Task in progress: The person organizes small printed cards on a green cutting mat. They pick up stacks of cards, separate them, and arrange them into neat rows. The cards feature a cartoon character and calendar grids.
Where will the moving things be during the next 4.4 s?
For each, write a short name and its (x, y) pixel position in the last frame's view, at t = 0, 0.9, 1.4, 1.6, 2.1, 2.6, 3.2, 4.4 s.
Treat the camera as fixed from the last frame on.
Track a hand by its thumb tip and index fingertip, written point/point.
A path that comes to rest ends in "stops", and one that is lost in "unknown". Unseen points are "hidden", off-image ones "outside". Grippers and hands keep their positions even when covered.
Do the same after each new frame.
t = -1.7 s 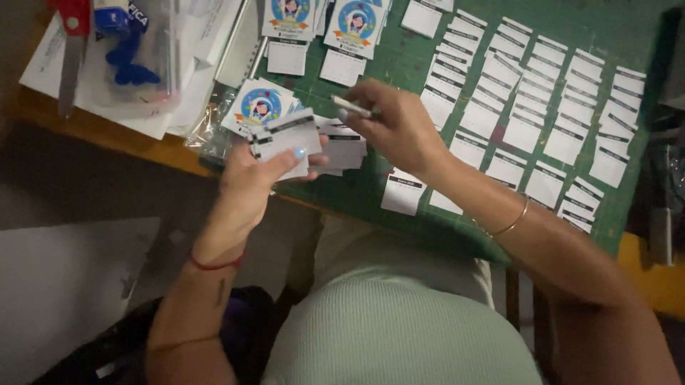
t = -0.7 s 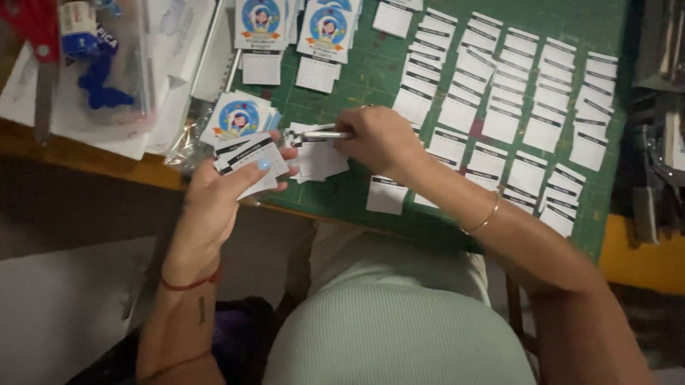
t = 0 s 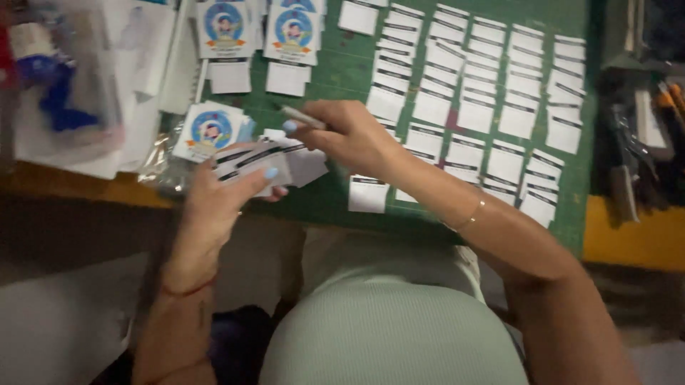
fanned stack of calendar cards: (250, 168) (239, 170) (245, 170) (209, 163) (236, 162) (250, 159) (200, 156) (207, 166)
silver craft knife: (303, 118) (310, 122) (299, 132) (312, 123) (308, 124) (293, 134) (302, 186) (309, 172)
small calendar card: (262, 171) (289, 153) hidden hidden hidden hidden hidden hidden
small calendar card: hidden (255, 165) (278, 164) (302, 153) (309, 163) hidden hidden hidden
small calendar card: hidden hidden hidden (217, 173) (242, 169) (283, 159) (299, 180) hidden
small calendar card: hidden hidden hidden hidden hidden hidden (214, 157) (296, 172)
left hand: (273, 175)/(265, 152) (256, 163)/(259, 150) (264, 171)/(262, 147) (218, 159)/(227, 127) (250, 172)/(253, 139) (270, 164)/(262, 136) (208, 155)/(187, 126) (218, 160)/(182, 119)
right hand: (297, 135)/(296, 134) (313, 138)/(308, 147) (298, 148)/(297, 154) (316, 141)/(318, 146) (316, 137)/(310, 115) (293, 142)/(287, 134) (316, 183)/(304, 165) (320, 178)/(312, 168)

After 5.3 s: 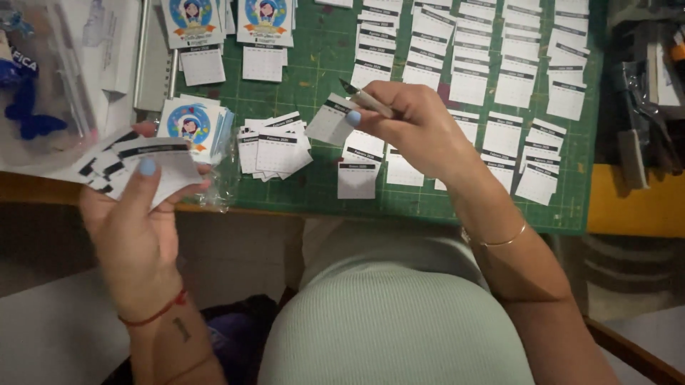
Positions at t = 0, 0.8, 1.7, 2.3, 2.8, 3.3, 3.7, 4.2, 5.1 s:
fanned stack of calendar cards: (139, 169) (349, 215) (354, 233) (395, 233) (399, 220) (400, 219) (399, 220) (399, 220) (414, 176)
silver craft knife: (369, 101) (542, 56) (498, 82) (509, 93) (448, 91) (440, 106) (423, 118) (424, 121) (478, 175)
small calendar card: (334, 120) (482, 89) (453, 102) (467, 111) (428, 106) (419, 119) (413, 130) stops
left hand: (153, 163)/(128, 129) (350, 222)/(372, 209) (355, 238)/(377, 233) (378, 235)/(415, 230) (378, 221)/(407, 216) (380, 219)/(405, 215) (375, 221)/(407, 216) (380, 223)/(414, 214) (432, 189)/(427, 165)
right hand: (352, 114)/(372, 134) (507, 81)/(522, 96) (479, 95)/(469, 91) (492, 101)/(483, 101) (452, 105)/(447, 96) (441, 115)/(429, 104) (434, 122)/(417, 109) (429, 126)/(427, 109) (461, 182)/(471, 166)

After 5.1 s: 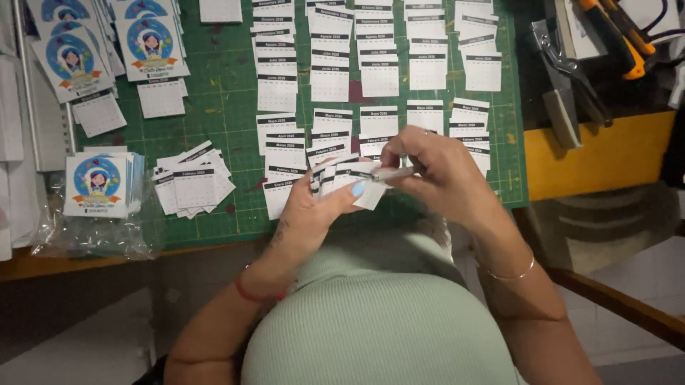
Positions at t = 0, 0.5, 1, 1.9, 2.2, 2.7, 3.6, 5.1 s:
fanned stack of calendar cards: (342, 182) (347, 186) (343, 186) (341, 186) (340, 185) (342, 185) (384, 171) (486, 127)
silver craft knife: (396, 173) (410, 177) (404, 185) (406, 185) (406, 185) (408, 184) (477, 155) outside
small calendar card: (369, 188) (381, 188) (376, 188) (379, 187) (378, 188) (381, 188) (420, 173) outside
left hand: (360, 193)/(355, 168) (360, 192)/(357, 173) (358, 194)/(354, 173) (354, 189)/(357, 172) (354, 190)/(355, 171) (356, 192)/(357, 171) (401, 182)/(397, 163) (474, 119)/(493, 114)
right hand: (381, 183)/(387, 166) (396, 180)/(390, 173) (391, 190)/(391, 177) (393, 185)/(389, 172) (393, 187)/(388, 172) (396, 185)/(389, 168) (453, 156)/(444, 144) outside

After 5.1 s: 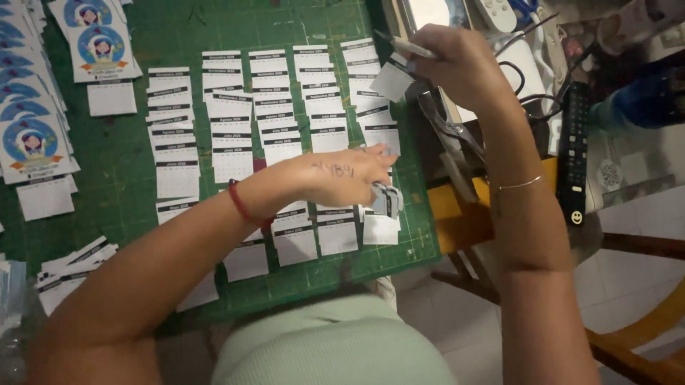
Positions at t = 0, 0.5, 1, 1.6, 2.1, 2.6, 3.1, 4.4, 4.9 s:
fanned stack of calendar cards: (385, 200) (382, 195) (381, 193) (380, 192) (381, 191) (381, 186) (382, 178) stops
silver craft knife: (409, 47) (399, 53) (397, 48) (384, 65) (386, 87) (378, 93) (373, 90) (409, 90) (397, 85)
small calendar card: (394, 79) (384, 82) (382, 82) (381, 96) (373, 104) (373, 104) (371, 102) (374, 112) (374, 112)
left hand: (370, 197)/(393, 185) (369, 190)/(389, 181) (369, 188)/(385, 183) (367, 189)/(385, 184) (365, 187)/(389, 180) (366, 187)/(354, 192) (371, 178)/(364, 186) (370, 175)/(386, 178) (369, 175)/(386, 177)
right hand: (417, 62)/(412, 60) (405, 65)/(402, 62) (402, 59)/(396, 56) (393, 79)/(388, 79) (389, 94)/(391, 82) (397, 85)/(404, 81) (398, 80)/(403, 80) (427, 82)/(432, 80) (413, 76)/(424, 80)

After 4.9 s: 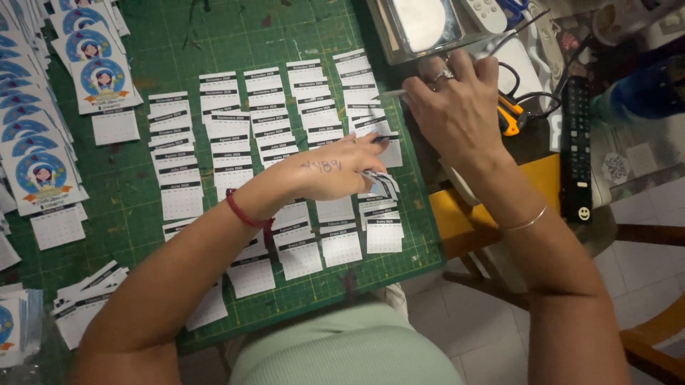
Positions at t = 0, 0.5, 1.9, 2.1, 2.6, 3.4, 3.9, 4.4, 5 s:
fanned stack of calendar cards: (381, 185) (321, 199) (247, 241) (263, 221) (285, 212) (308, 241) (311, 244) (327, 207) (325, 203)
silver craft knife: (391, 94) (395, 104) (415, 92) (416, 98) (334, 199) (361, 228) (394, 208) (357, 75) (354, 74)
small calendar card: hidden hidden (266, 240) (282, 223) (304, 215) (336, 241) (367, 212) (341, 103) (339, 100)
left hand: (369, 185)/(386, 185) (316, 204)/(348, 210) (260, 249)/(266, 226) (278, 232)/(271, 207) (303, 222)/(295, 194) (318, 253)/(317, 235) (314, 252)/(320, 231) (314, 210)/(320, 190) (304, 204)/(329, 165)
right hand: (406, 84)/(417, 88) (416, 88)/(418, 101) (443, 98)/(447, 97) (425, 115)/(423, 121) (329, 205)/(327, 194) (350, 222)/(339, 221) (384, 204)/(375, 198) (360, 90)/(355, 89) (358, 87)/(353, 82)

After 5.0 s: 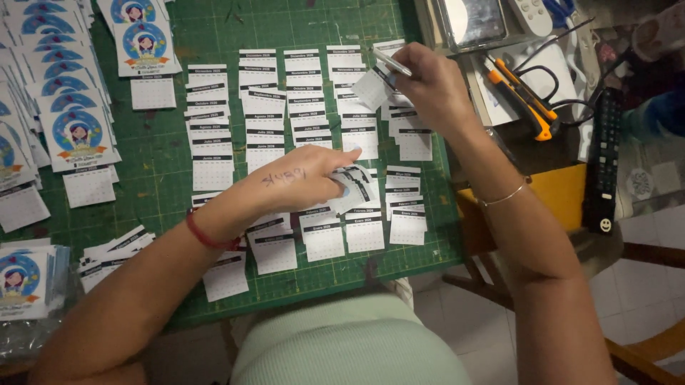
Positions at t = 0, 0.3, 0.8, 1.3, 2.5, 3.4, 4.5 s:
fanned stack of calendar cards: (353, 188) (350, 187) (352, 186) (353, 177) (231, 108) (122, 140) (50, 284)
silver craft knife: (393, 63) (393, 63) (368, 80) (365, 82) (279, 76) (158, 102) (83, 247)
small calendar card: (374, 88) (373, 87) (359, 104) (357, 103) hidden hidden hidden
small calendar card: hidden hidden hidden hidden (265, 110) (163, 140) (100, 276)
left hand: (335, 187)/(359, 151) (335, 186)/(361, 150) (331, 185)/(365, 151) (338, 181)/(362, 153) (241, 120)/(224, 94) (131, 148)/(123, 127) (87, 285)/(68, 259)
right hand: (394, 77)/(390, 71) (392, 78)/(388, 72) (378, 92)/(373, 91) (369, 92)/(367, 80) (293, 86)/(276, 65) (180, 109)/(162, 96) (94, 257)/(91, 252)

